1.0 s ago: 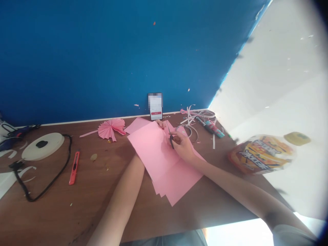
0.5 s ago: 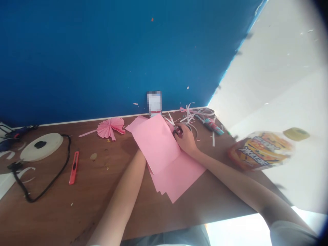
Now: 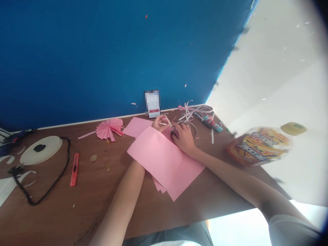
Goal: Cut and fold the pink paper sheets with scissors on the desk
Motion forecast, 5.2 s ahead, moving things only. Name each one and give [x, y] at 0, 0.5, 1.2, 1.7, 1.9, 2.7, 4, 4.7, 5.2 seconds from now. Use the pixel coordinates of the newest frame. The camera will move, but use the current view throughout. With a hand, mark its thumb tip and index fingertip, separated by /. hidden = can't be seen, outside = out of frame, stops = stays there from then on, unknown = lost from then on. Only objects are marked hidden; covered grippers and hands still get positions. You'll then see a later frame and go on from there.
large pink paper sheet: [155, 156] [155, 156] [154, 157] [154, 157] [153, 157] [153, 158] [148, 155] [150, 157] [155, 161]
thin pink paper strip: [168, 120] [167, 121] [168, 123] [169, 121] [168, 122] [168, 122] [148, 113] [150, 116] [148, 112]
left hand: [175, 125]/[168, 118] [170, 123]/[168, 120] [170, 123]/[165, 118] [169, 124]/[166, 120] [169, 124]/[166, 119] [169, 123]/[164, 120] [146, 116]/[148, 113] [149, 119]/[149, 117] [147, 119]/[154, 117]

